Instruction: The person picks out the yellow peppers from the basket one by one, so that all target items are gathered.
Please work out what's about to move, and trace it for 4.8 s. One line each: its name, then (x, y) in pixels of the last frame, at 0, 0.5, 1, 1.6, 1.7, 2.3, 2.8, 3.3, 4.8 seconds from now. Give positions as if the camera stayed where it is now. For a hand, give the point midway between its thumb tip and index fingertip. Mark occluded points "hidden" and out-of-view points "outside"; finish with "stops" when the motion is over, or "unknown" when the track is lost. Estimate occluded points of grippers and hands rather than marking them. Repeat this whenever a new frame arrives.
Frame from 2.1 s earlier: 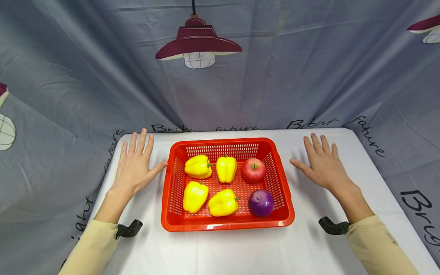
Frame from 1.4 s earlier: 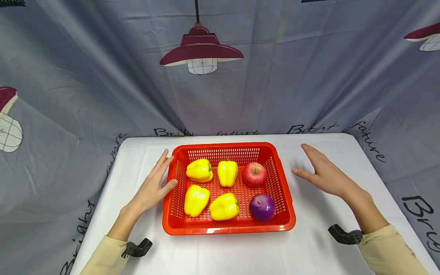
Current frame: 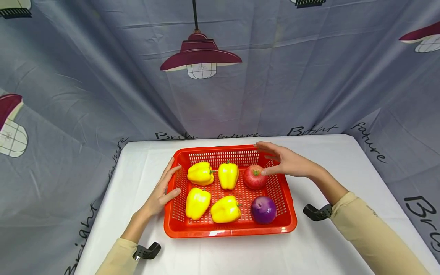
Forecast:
yellow bell pepper: (228, 176) (228, 176) (228, 176) (225, 179) (224, 179) (223, 180) (224, 181) (222, 182) (224, 174)
right hand: (263, 158) (249, 161) (238, 169) (228, 174) (227, 175) (222, 178) (221, 179) (219, 184) (222, 174)

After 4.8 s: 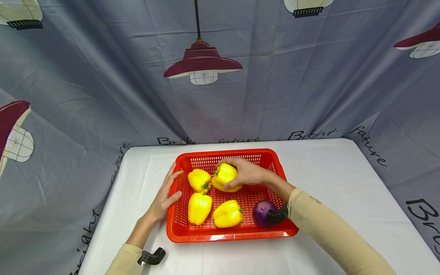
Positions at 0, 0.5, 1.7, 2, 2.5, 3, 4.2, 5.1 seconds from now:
yellow bell pepper: (226, 177) (235, 167) (299, 156) (307, 161) (308, 171) (302, 177) (298, 177) (297, 177)
right hand: (224, 178) (234, 167) (300, 150) (311, 154) (310, 165) (306, 169) (307, 171) (311, 165)

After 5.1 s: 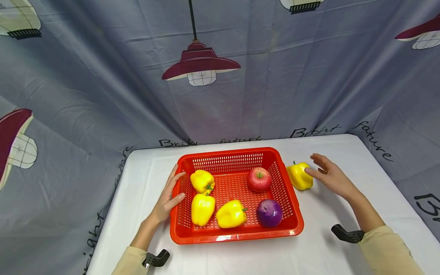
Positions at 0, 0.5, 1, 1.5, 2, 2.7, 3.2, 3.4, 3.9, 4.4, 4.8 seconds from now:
right hand: (313, 162) (305, 164) (286, 173) (269, 190) (254, 196) (235, 207) (230, 215) (229, 217) (231, 221) (230, 219) (229, 214)

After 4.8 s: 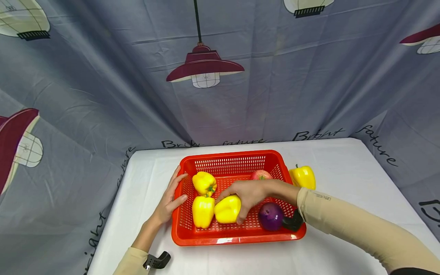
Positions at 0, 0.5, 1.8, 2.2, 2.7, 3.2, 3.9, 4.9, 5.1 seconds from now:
yellow bell pepper: (229, 209) (235, 198) (286, 173) (307, 174) (332, 179) (340, 182) (333, 182) (327, 177) (327, 177)
right hand: (231, 216) (236, 204) (288, 172) (310, 171) (334, 175) (345, 178) (337, 178) (343, 177) (343, 177)

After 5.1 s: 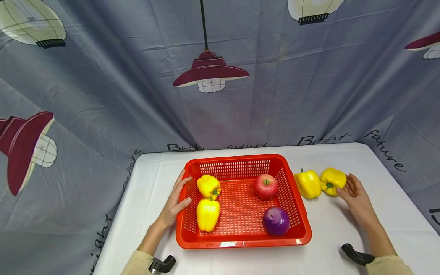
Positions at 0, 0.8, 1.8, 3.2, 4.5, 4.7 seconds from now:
right hand: (349, 182) (342, 184) (311, 179) (238, 174) (215, 181) (214, 182)

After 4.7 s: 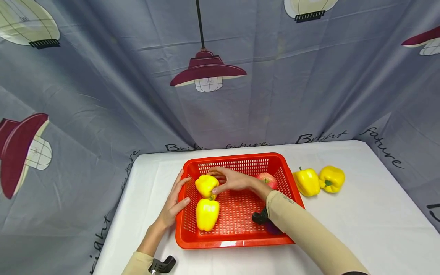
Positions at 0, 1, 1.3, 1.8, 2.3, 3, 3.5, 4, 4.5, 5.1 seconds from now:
yellow bell pepper: (207, 186) (208, 190) (209, 188) (213, 181) (224, 172) (248, 169) (276, 173) (311, 182) (330, 199) (323, 214)
right hand: (213, 182) (208, 190) (208, 188) (212, 180) (223, 170) (249, 164) (278, 167) (315, 176) (335, 192) (327, 207)

